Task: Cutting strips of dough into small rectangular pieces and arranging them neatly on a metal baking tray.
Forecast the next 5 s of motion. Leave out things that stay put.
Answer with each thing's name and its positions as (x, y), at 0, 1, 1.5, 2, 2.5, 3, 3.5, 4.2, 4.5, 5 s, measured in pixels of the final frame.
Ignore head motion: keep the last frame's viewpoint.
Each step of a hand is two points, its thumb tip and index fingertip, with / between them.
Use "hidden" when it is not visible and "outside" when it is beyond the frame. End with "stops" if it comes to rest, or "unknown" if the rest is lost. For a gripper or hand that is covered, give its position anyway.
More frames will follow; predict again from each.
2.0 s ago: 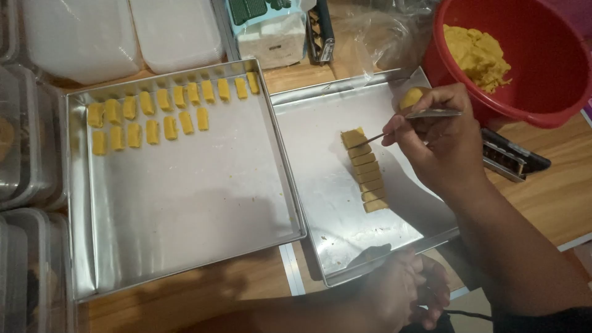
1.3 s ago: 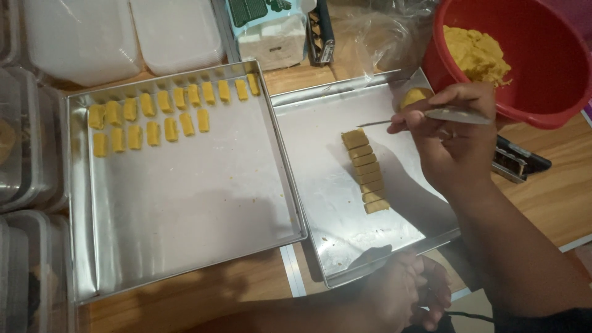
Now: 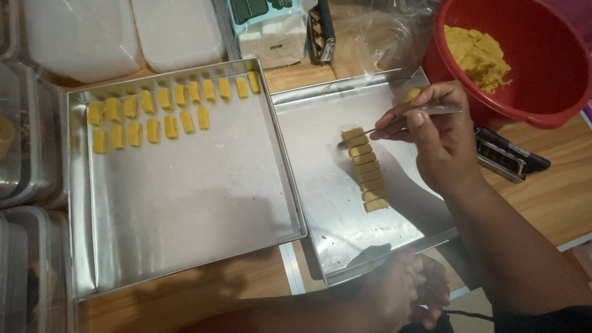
metal spoon: (405, 117) (407, 115) (409, 115) (443, 103) (497, 106) (430, 140) (477, 135) (437, 166) (421, 184) (430, 192)
left hand: (422, 263)/(445, 284) (415, 247)/(446, 284) (414, 250)/(445, 284) (423, 262)/(446, 284) outside (388, 279)/(365, 264) (392, 215)/(367, 211) (386, 190)/(387, 210) (403, 217)/(384, 197) (369, 216)/(344, 206)
right hand: (414, 111)/(417, 106) (414, 104)/(428, 98) (417, 102)/(431, 97) (448, 89)/(468, 85) (543, 60)/(520, 60) (433, 119)/(417, 102) (495, 116)/(493, 87) (425, 195)/(435, 155) (457, 209)/(414, 179) (433, 201)/(409, 190)

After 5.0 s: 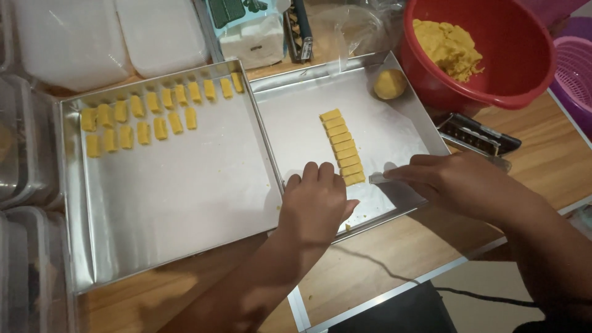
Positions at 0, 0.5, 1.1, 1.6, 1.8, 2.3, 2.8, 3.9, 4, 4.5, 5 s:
metal spoon: (407, 175) (405, 172) (404, 169) (401, 172) (400, 172) (398, 172) (400, 174) (401, 174) (402, 177) (378, 164) (382, 151)
rectangular yellow dough piece: (354, 179) (354, 179) (354, 179) (354, 179) (354, 179) (354, 179) (354, 179) (352, 185) (351, 190) (277, 147) (207, 105)
left hand: (353, 203)/(328, 194) (355, 203)/(328, 199) (354, 205)/(328, 204) (354, 202)/(329, 203) (351, 199)/(331, 200) (352, 202)/(331, 203) (350, 201)/(332, 202) (362, 202)/(339, 156) (363, 199)/(346, 166) (331, 168)/(334, 160) (196, 101)/(200, 97)
right hand: (410, 184)/(388, 175) (403, 180)/(381, 173) (415, 178)/(399, 168) (397, 178)/(393, 172) (398, 176)/(391, 172) (393, 180)/(382, 174) (384, 178)/(375, 178) (398, 202)/(363, 180) (398, 207)/(363, 186) (400, 175)/(375, 155) (392, 156)/(378, 137)

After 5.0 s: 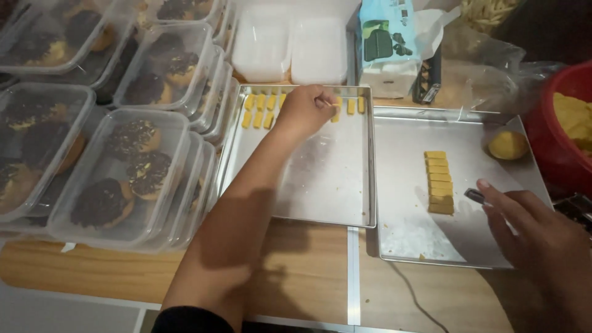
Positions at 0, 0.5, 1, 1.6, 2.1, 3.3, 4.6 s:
metal spoon: (481, 198) (469, 205) (473, 206) (487, 200) (497, 211) (505, 220) (496, 220)
left hand: (331, 108)/(335, 107) (326, 110)/(329, 117) (314, 106)/(328, 100) (336, 111)/(333, 105) (442, 229)/(419, 201) (433, 232)/(415, 213) (434, 232)/(414, 212)
right hand: (491, 207)/(482, 183) (482, 212)/(473, 190) (484, 214)/(474, 191) (490, 206)/(485, 191) (492, 220)/(486, 204) (478, 217)/(471, 214) (470, 221)/(459, 192)

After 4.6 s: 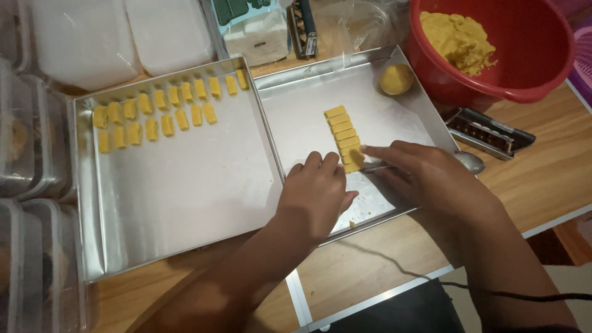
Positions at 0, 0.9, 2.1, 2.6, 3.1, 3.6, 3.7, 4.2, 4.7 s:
metal spoon: (402, 165) (402, 163) (369, 163) stops
rectangular yellow dough piece: (354, 166) (353, 172) (224, 112) (223, 113) (226, 111) (235, 107) (238, 109) (234, 101) (225, 111)
left hand: (356, 193)/(333, 180) (357, 181)/(345, 144) (213, 108)/(218, 100) (200, 114)/(216, 113) (213, 107)/(219, 101) (201, 120)/(233, 95) (211, 119)/(239, 97) (212, 122)/(239, 104) (202, 119)/(222, 106)
right hand: (381, 174)/(364, 148) (387, 180)/(367, 168) (384, 171)/(365, 159) (382, 194)/(362, 165) (376, 204)/(360, 166) (382, 173)/(361, 162) (383, 168)/(364, 158) (384, 193)/(361, 163) (386, 175)/(363, 161)

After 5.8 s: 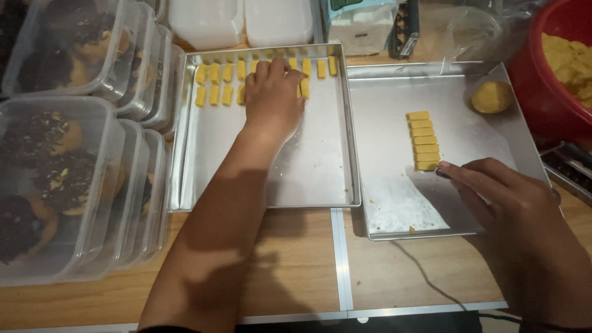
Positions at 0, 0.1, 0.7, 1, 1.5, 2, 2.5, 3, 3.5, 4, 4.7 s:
metal spoon: (445, 174) (444, 173) (449, 172) (488, 164) (492, 180) (488, 183) (485, 181) (487, 180) (489, 179) (488, 178) (485, 183)
rectangular yellow dough piece: (427, 166) (427, 166) (427, 166) (427, 166) (427, 166) (427, 166) (427, 166) (426, 166) (426, 165) (421, 171) (405, 171)
left hand: (303, 98)/(301, 78) (304, 97)/(302, 78) (300, 97)/(302, 75) (357, 105)/(367, 74) (416, 199)/(399, 179) (415, 203)/(400, 176) (415, 205)/(399, 177) (416, 204)/(400, 176) (415, 202)/(405, 172) (421, 177)/(432, 163) (402, 172)/(411, 165)
right hand: (462, 184)/(443, 169) (462, 200)/(441, 169) (460, 184)/(447, 163) (477, 171)/(481, 154) (468, 177)/(464, 168) (458, 182)/(454, 177) (456, 180)/(451, 174) (454, 179)/(441, 157) (455, 189)/(438, 164) (455, 190)/(441, 173) (451, 185)/(444, 171)

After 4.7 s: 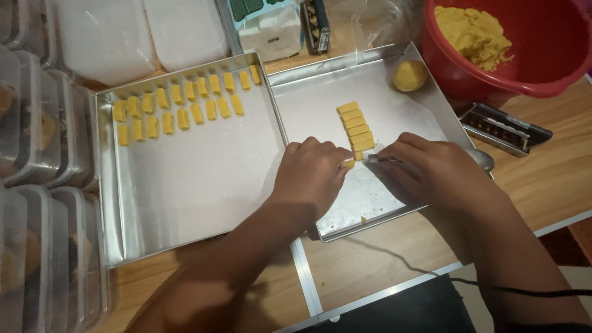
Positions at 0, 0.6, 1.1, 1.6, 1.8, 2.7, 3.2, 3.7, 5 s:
metal spoon: (416, 160) (415, 158) (410, 157) (402, 168) (392, 173) (395, 170) (397, 171) stops
rectangular yellow dough piece: (348, 164) (349, 167) (348, 160) (351, 153) (354, 155) (370, 159) (370, 167) (370, 171) (376, 165)
small yellow dough fragment: (358, 155) (358, 155) (354, 169) (349, 186) (349, 189) (349, 189) (351, 174) (360, 170) hidden
left hand: (343, 166)/(352, 157) (337, 171)/(348, 166) (342, 162)/(347, 155) (342, 158)/(349, 143) (345, 160)/(351, 142) (347, 201)/(336, 186) (349, 181)/(348, 173) (357, 179)/(361, 158) (369, 167)/(370, 152)
right hand: (388, 169)/(380, 157) (377, 166)/(374, 159) (370, 165)/(366, 165) (367, 188)/(365, 182) (365, 185)/(368, 175) (381, 164)/(378, 154) (381, 169)/(377, 163) (379, 173)/(376, 166) (382, 165)/(379, 157)

